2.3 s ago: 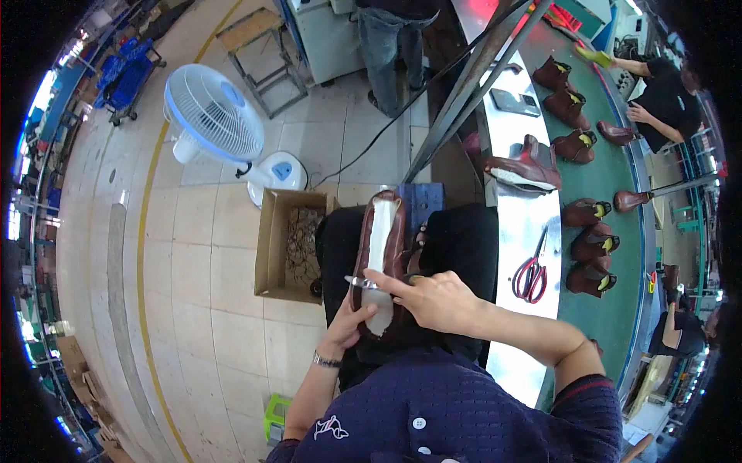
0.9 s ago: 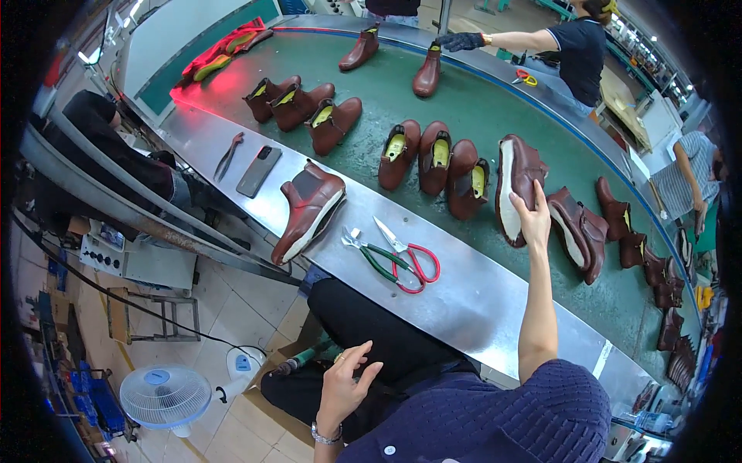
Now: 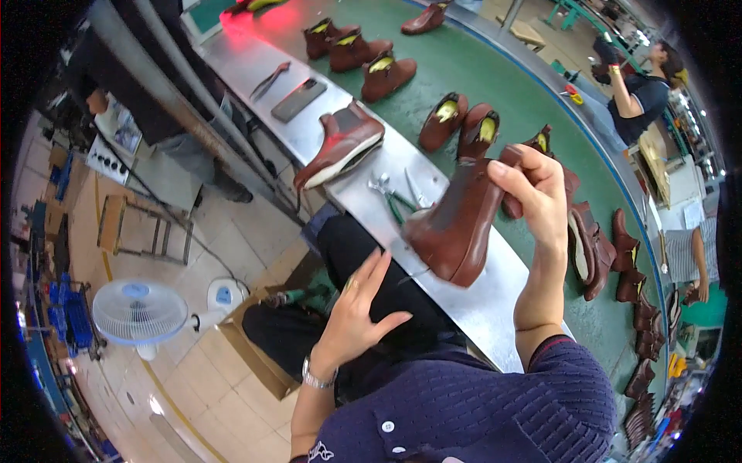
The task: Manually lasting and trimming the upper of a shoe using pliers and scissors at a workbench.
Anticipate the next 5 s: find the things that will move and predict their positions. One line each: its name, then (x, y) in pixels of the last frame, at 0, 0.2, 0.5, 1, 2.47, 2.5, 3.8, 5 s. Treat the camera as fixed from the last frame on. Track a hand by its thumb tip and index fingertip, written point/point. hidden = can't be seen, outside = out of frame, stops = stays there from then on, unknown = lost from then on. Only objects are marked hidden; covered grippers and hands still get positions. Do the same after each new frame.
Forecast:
green-handled lasting pliers: (392, 198) (392, 198) (392, 198) (404, 203) (272, 290) (273, 289) (228, 282) (394, 211)
red-handled scissors: (415, 194) (415, 194) (415, 194) (415, 194) (415, 194) (415, 194) (415, 194) (427, 217)
brown leather boot: (461, 222) (362, 268) (312, 299) (266, 353) (305, 323) (305, 323) (302, 322) (288, 333)
black string: hidden hidden hidden hidden (280, 306) (280, 306) (281, 304) (266, 314)
left hand: (408, 315)/(389, 255) (368, 315)/(341, 246) (340, 337)/(287, 289) (250, 369)/(247, 350) (255, 291)/(252, 278) (255, 291)/(252, 278) (256, 293)/(250, 279) (253, 316)/(234, 301)
right hand: (490, 164)/(510, 189) (344, 208)/(384, 224) (266, 247)/(279, 262) (402, 209)/(412, 187) (278, 296)/(273, 279) (279, 295)/(274, 277) (260, 290)/(220, 267) (440, 232)/(449, 216)

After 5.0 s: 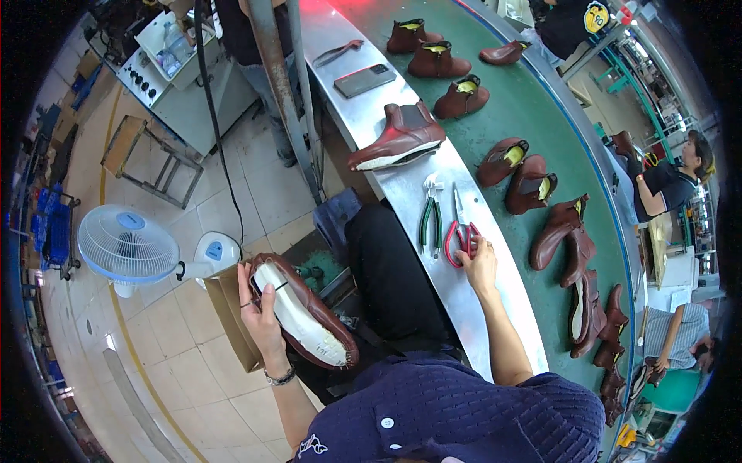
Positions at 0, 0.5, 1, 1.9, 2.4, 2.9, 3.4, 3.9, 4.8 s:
green-handled lasting pliers: (430, 215) (430, 215) (430, 215) (430, 215) (434, 213) (432, 218) (359, 217) (340, 221) (306, 215)
red-handled scissors: (461, 233) (342, 332) (319, 345) (474, 252) stops
brown leather boot: (301, 313) (296, 318) (294, 312) (288, 314) (301, 310) (302, 229) (305, 236) (300, 244) (291, 236)
black string: (279, 286) (286, 287) (286, 285) (198, 332) hidden hidden hidden hidden hidden
left hand: (265, 285)/(246, 264) (274, 291)/(265, 279) (274, 292)/(273, 293) (176, 350)/(188, 344) (289, 303)/(261, 276) (309, 209)/(306, 197) (335, 250)/(304, 206) (331, 255)/(312, 219) (314, 253)/(289, 214)
right hand: (461, 249)/(474, 236) (395, 336)/(371, 338) (353, 327)/(357, 355) (478, 259)/(491, 247) (429, 209)/(456, 194) (426, 221)/(428, 203) (361, 235)/(341, 206) (379, 228)/(350, 196) (349, 226)/(327, 189)

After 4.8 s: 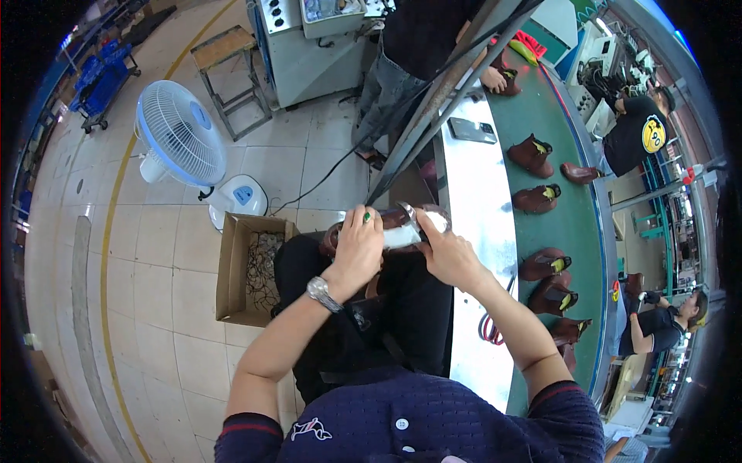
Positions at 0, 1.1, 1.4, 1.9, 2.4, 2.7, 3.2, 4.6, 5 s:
green-handled lasting pliers: (415, 222) (372, 215) (436, 248) (457, 264) (461, 233) (440, 253) (410, 292) (331, 247) (324, 265)
brown leather boot: (388, 231) (387, 227) (393, 228) (400, 245) (399, 248) (388, 255) (328, 281) (343, 287) (337, 292)
left hand: (376, 254)/(377, 211) (358, 260)/(354, 222) (396, 257)/(398, 201) (417, 279)/(422, 227) (414, 279)/(416, 255) (412, 292)/(402, 274) (304, 279)/(295, 283) (334, 282)/(329, 267) (340, 292)/(333, 270)
right hand: (426, 249)/(424, 210) (378, 249)/(381, 203) (425, 258)/(421, 233) (444, 280)/(441, 255) (448, 263)/(467, 229) (436, 282)/(448, 243) (415, 314)/(416, 280) (361, 267)/(318, 233) (367, 284)/(324, 253)

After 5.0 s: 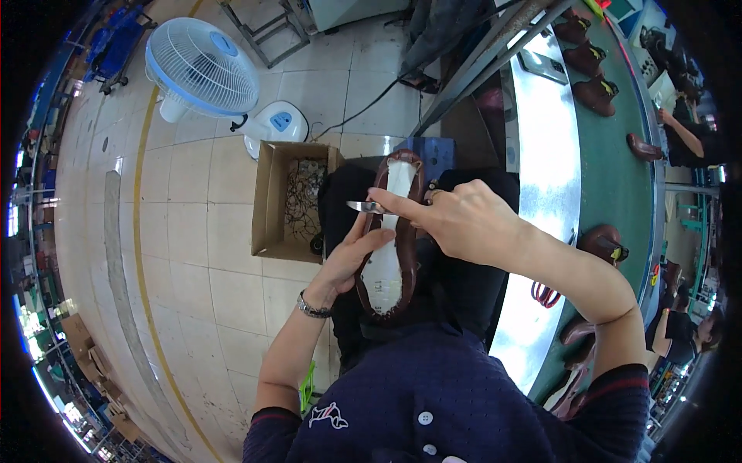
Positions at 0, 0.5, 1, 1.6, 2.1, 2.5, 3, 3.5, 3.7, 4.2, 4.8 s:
green-handled lasting pliers: (377, 208) (383, 229) (394, 284) (364, 270) (356, 288) (397, 209) (544, 235) (545, 255) stops
brown leather boot: (390, 237) (397, 233) (402, 229) (401, 230) (399, 225) (393, 233) (435, 217) (442, 212) (485, 224) (628, 339) (588, 341)
left hand: (390, 234)/(382, 204) (389, 247)/(379, 204) (377, 250)/(380, 218) (389, 283)/(390, 245) (381, 280)/(377, 256) (396, 227)/(385, 191) (439, 281)/(403, 172) (447, 290)/(444, 219) (469, 264)/(454, 196) (486, 269)/(491, 235) (488, 264)/(495, 241)
right hand: (425, 228)/(375, 188) (427, 252)/(394, 208) (452, 277)/(388, 270) (412, 273)/(367, 245) (417, 289)/(362, 262) (423, 237)/(399, 191) (533, 247)/(551, 227) (460, 313)/(488, 241) (494, 310)/(526, 248) (611, 342)/(626, 359) (583, 294)/(592, 307)

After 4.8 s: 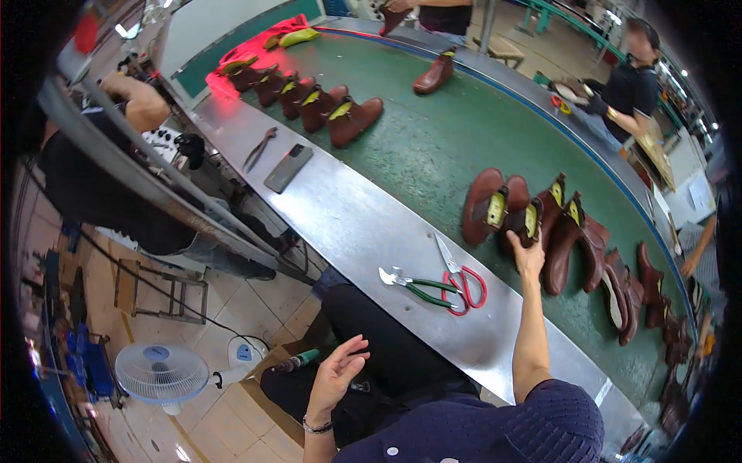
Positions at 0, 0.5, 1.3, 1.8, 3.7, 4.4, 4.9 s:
green-handled lasting pliers: (420, 287) (420, 287) (420, 287) (420, 287) (412, 264) (290, 364) (298, 359)
brown leather boot: (519, 216) (480, 184) (439, 218) (308, 369) (286, 420) (299, 396) (302, 399)
brown leather boot: (485, 206) (447, 174) (387, 154) stops
left hand: (363, 361)/(360, 337) (364, 349)/(361, 327) (378, 342)/(357, 304) (361, 393)/(304, 359) (279, 421)/(281, 407) (269, 373)/(256, 361) (266, 371)/(257, 361)
right hand: (511, 235)/(536, 225) (462, 193)/(487, 195) (478, 222)/(476, 223) (354, 407)/(310, 355) (428, 279)/(429, 266) (291, 375)/(288, 356) (304, 373)/(283, 353)

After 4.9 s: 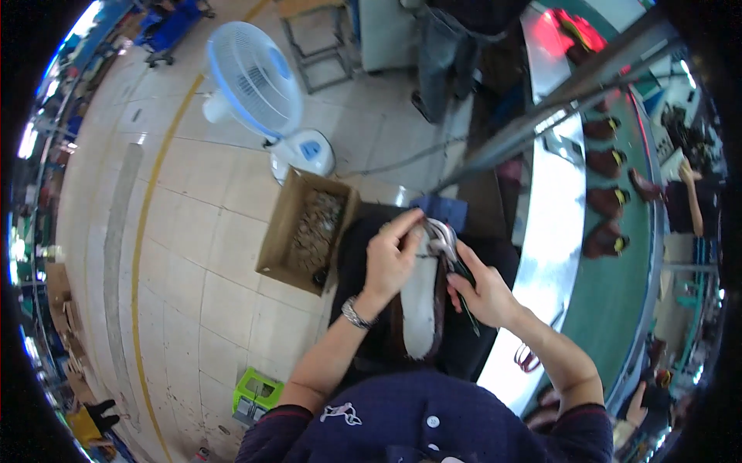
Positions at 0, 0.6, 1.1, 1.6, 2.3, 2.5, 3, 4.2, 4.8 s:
green-handled lasting pliers: (453, 262) (454, 255) (451, 248) (474, 205) (528, 240) (546, 277) (538, 298) stops
red-handled scissors: (529, 354) (529, 354) (529, 354) (529, 354) (529, 354) (529, 354) (532, 348) (532, 353) (544, 381)
brown leather boot: (417, 292) (421, 294) (425, 289) (428, 286) (415, 286) (396, 283) (400, 288) (417, 285) (420, 279)
black string: hidden (424, 261) (424, 255) (428, 254) (426, 254) (412, 249) (417, 258) hidden hidden
left hand: (418, 231)/(418, 213) (408, 245)/(417, 234) (405, 246)/(417, 231) (409, 246)/(421, 231) (410, 239)/(427, 217) (392, 234)/(416, 221) (399, 244)/(408, 222) (411, 255)/(410, 249) (310, 225)/(282, 201)
right hand: (452, 280)/(452, 243) (467, 284)/(462, 249) (475, 274)/(466, 233) (462, 251)/(471, 196) (509, 256)/(530, 222) (528, 278)/(549, 269) (516, 361)/(523, 355) (524, 347)/(533, 341) (538, 321)/(553, 319)

